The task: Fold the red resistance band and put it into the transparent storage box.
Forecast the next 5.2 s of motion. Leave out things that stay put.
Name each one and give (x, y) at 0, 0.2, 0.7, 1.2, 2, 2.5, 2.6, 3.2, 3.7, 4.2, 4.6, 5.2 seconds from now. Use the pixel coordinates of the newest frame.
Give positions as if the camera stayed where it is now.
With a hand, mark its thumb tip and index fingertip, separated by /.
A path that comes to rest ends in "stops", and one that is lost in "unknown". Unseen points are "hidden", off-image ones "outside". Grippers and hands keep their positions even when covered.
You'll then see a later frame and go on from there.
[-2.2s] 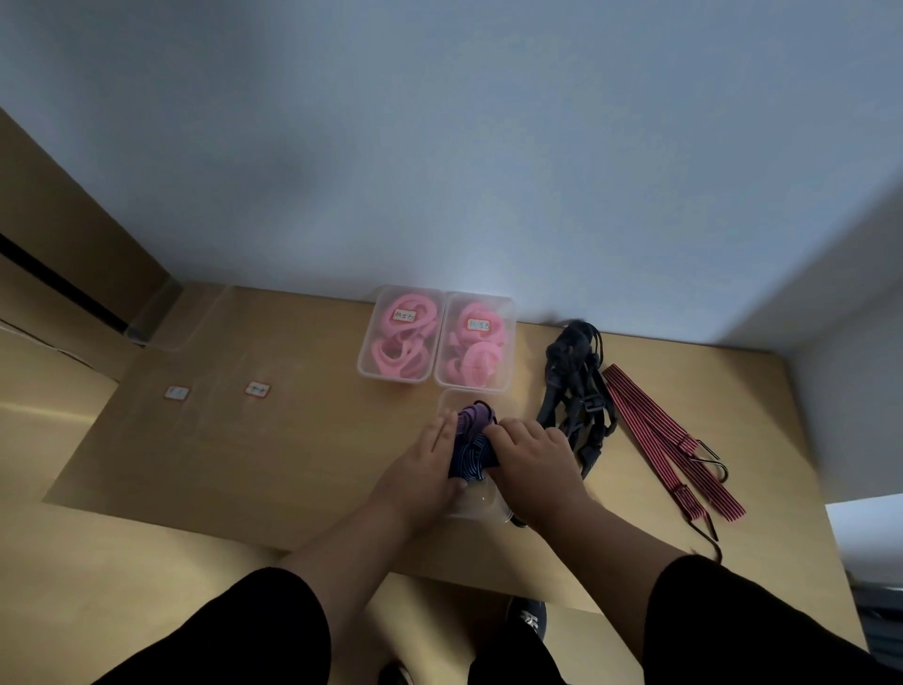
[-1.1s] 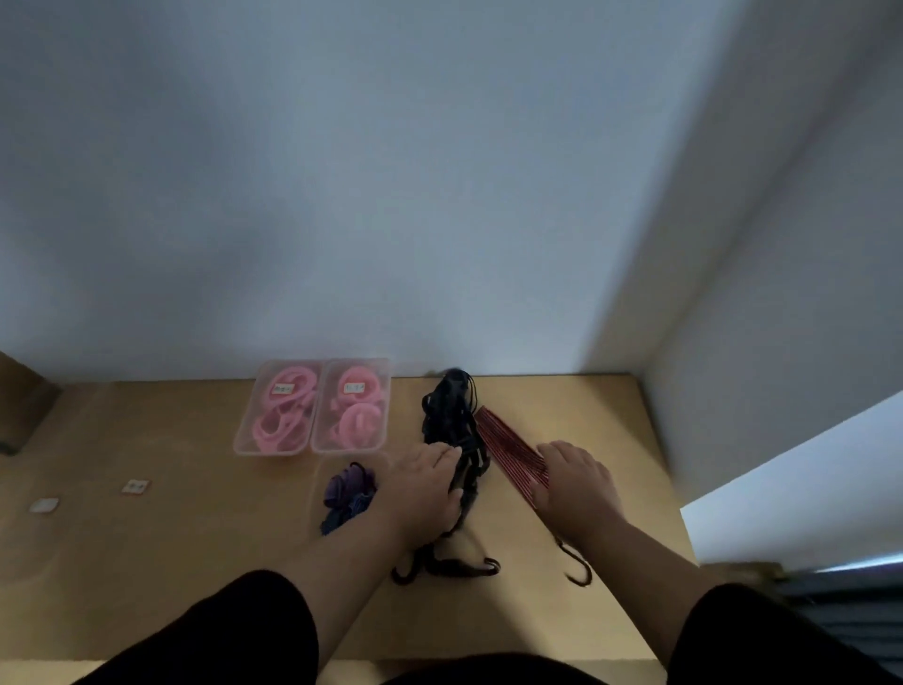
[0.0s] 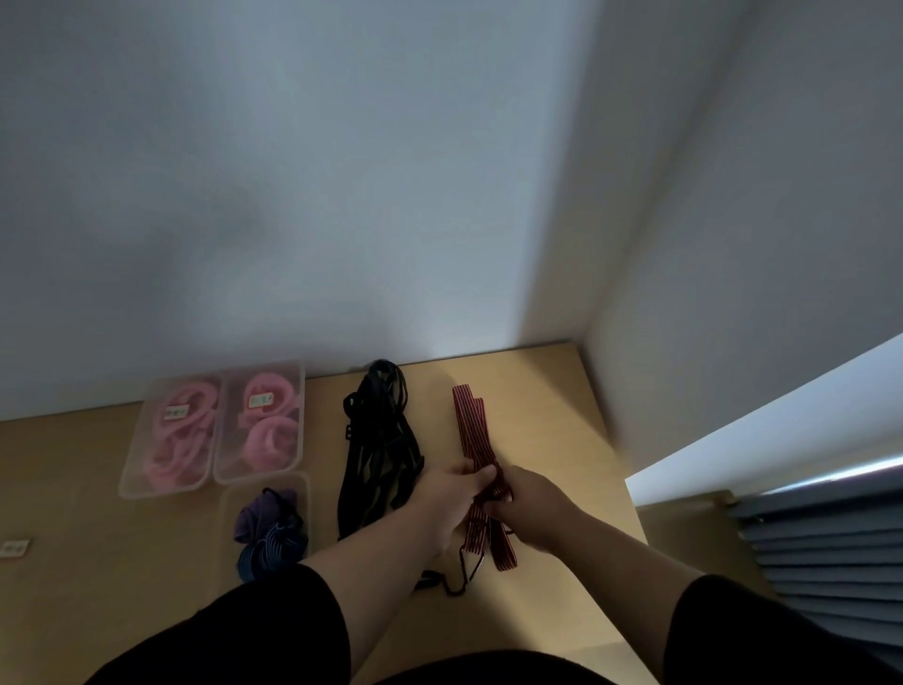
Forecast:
red striped resistance band: (481, 469) (482, 453) (263, 391) outside hidden hidden hidden hidden hidden hidden hidden hidden
left hand: (492, 468)/(493, 472) (485, 445)/(493, 444) (268, 401)/(286, 389) outside unknown
right hand: (489, 502)/(475, 476) (482, 476)/(472, 465) (273, 434)/(257, 427) outside unknown

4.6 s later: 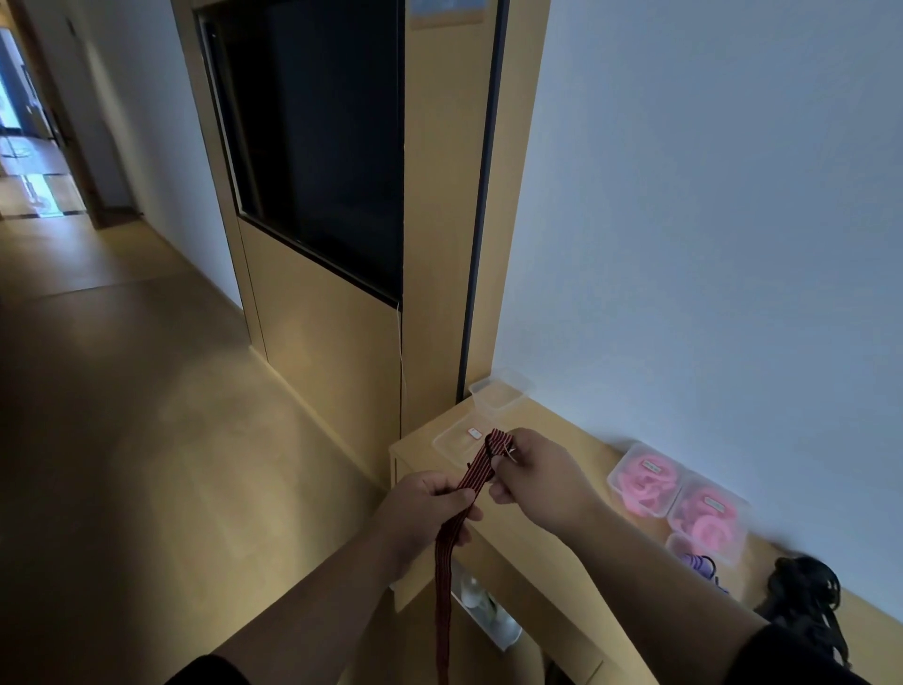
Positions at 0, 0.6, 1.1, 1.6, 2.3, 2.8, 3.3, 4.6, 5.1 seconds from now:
red striped resistance band: (476, 473) (490, 493) (476, 497) (464, 489) (487, 502) (464, 499) (472, 513) (468, 511) (480, 522)
left hand: (469, 491)/(478, 499) (502, 512)/(502, 492) (490, 482)/(495, 485) (452, 454)/(449, 460) (493, 491)/(499, 503) (455, 476)/(458, 484) (472, 532)/(483, 533) (472, 492)/(457, 493) (481, 513)/(475, 520)
right hand: (500, 454)/(493, 460) (498, 463)/(497, 449) (490, 467)/(469, 495) (466, 504)/(470, 528) (487, 509)/(480, 523) (474, 511)/(478, 483) (486, 508)/(476, 479) (483, 517)/(479, 547) (494, 512)/(474, 525)

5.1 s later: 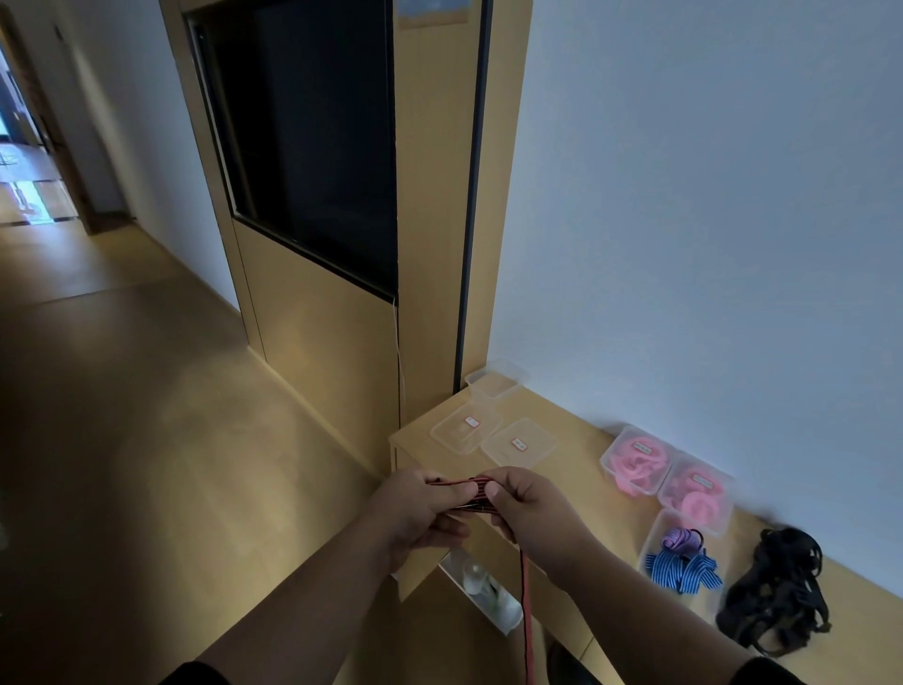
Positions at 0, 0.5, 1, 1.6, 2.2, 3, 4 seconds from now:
red striped resistance band: (476, 494) (487, 512) (479, 477) (488, 504) (484, 483) stops
left hand: (477, 485)/(471, 494) (478, 498)/(475, 497) (465, 483)/(477, 495) (467, 492)/(479, 483) (466, 486)/(471, 484) (472, 507)/(479, 470) (481, 502)/(473, 465)
right hand: (489, 484)/(470, 497) (484, 474)/(478, 499) (490, 470)/(481, 474) (491, 462)/(469, 515) (496, 473)/(477, 497) (503, 457)/(490, 490) (496, 466)/(481, 496)

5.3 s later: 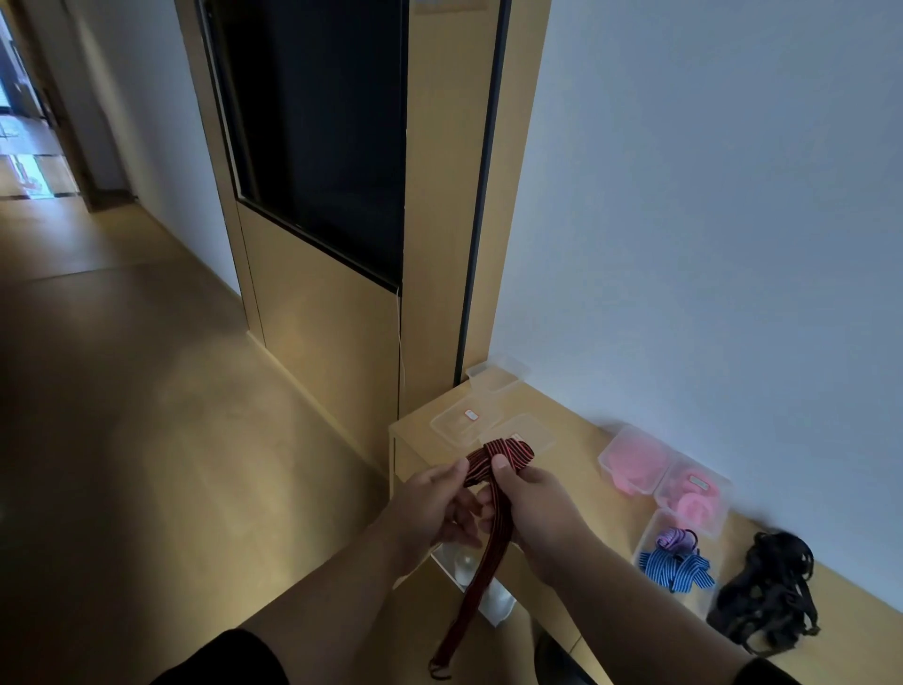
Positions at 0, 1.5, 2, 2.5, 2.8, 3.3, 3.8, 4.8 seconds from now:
red striped resistance band: (497, 460) (487, 458) (493, 476) (480, 466) (479, 476) (488, 469) (483, 465) (472, 472)
left hand: (468, 462)/(481, 491) (466, 475)/(463, 487) (474, 493)/(472, 487) (461, 475)/(461, 491) (463, 489)/(450, 495) (463, 490)/(468, 467) (463, 480)/(461, 485) (447, 451)/(460, 468)
right hand: (498, 457)/(476, 486) (488, 466)/(470, 497) (494, 465)/(473, 501) (483, 475)/(462, 503) (475, 495)/(461, 510) (476, 470)/(464, 492) (469, 481)/(462, 503) (463, 485)/(459, 508)

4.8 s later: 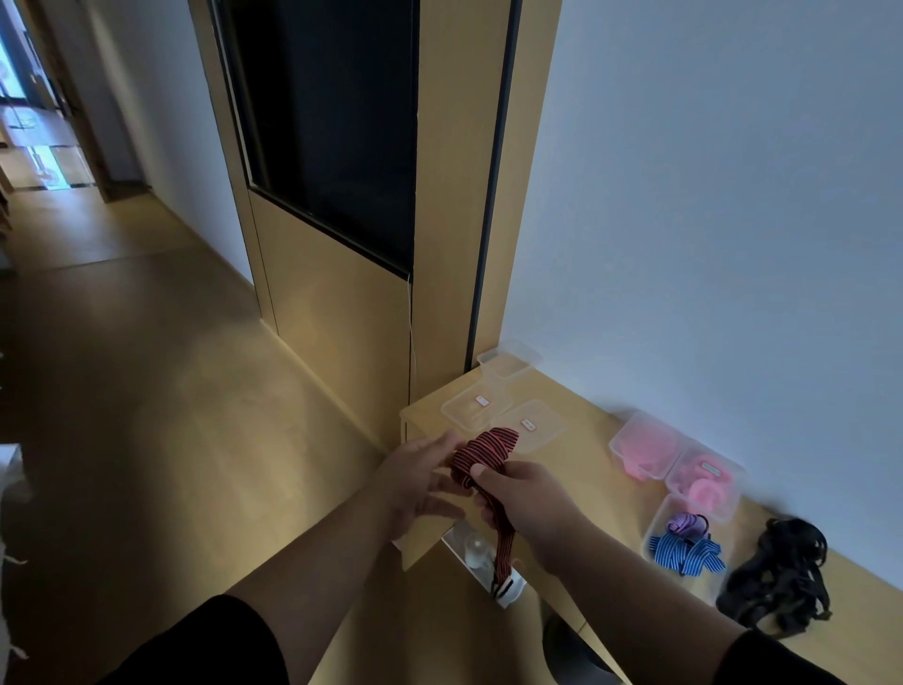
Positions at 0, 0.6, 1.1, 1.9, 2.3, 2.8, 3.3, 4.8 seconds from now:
red striped resistance band: (484, 453) (466, 478) (469, 506) (469, 471) (452, 457) (472, 461) stops
left hand: (459, 433)/(472, 450) (465, 487)/(470, 466) (473, 528)/(484, 498) (478, 492)/(475, 456) (456, 444)/(453, 445) (469, 443)/(481, 450) (478, 467)/(473, 465) (477, 473)/(458, 466)
right hand: (475, 465)/(471, 488) (474, 503)/(477, 497) (477, 496)/(485, 493) (502, 488)/(481, 493) (484, 480)/(477, 451) (474, 461)/(478, 440) (485, 471)/(478, 448) (485, 470)/(488, 486)

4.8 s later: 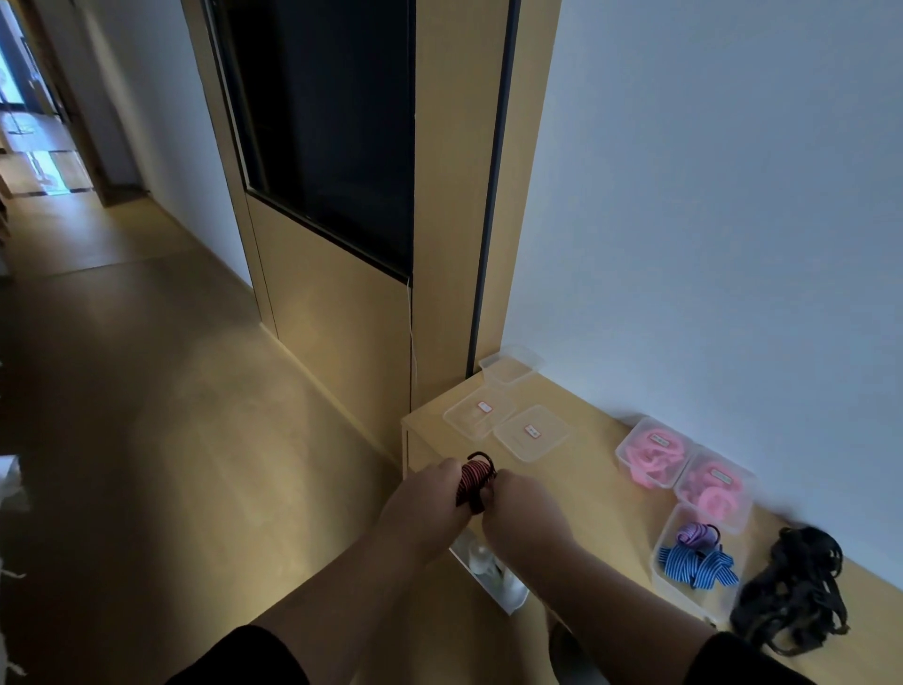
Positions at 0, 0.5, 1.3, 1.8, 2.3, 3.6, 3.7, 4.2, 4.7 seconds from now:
red striped resistance band: (474, 479) (473, 468) (480, 458) (506, 472) (617, 536) (698, 579) (701, 579) (701, 592) (704, 584)
left hand: (481, 490)/(460, 481) (481, 474)/(467, 478) (480, 442)/(490, 439) (508, 450)/(522, 459) (610, 501)/(613, 526) (685, 578)/(675, 562) (692, 575)/(682, 550) (698, 590)/(705, 553) (701, 583)/(698, 543)
right hand: (489, 487)/(492, 505) (504, 498)/(502, 513) (500, 482)/(495, 466) (511, 475)/(516, 450) (611, 541)/(617, 527) (715, 589)/(722, 586) (717, 584)/(722, 566) (730, 598)/(716, 579) (719, 573)/(718, 559)

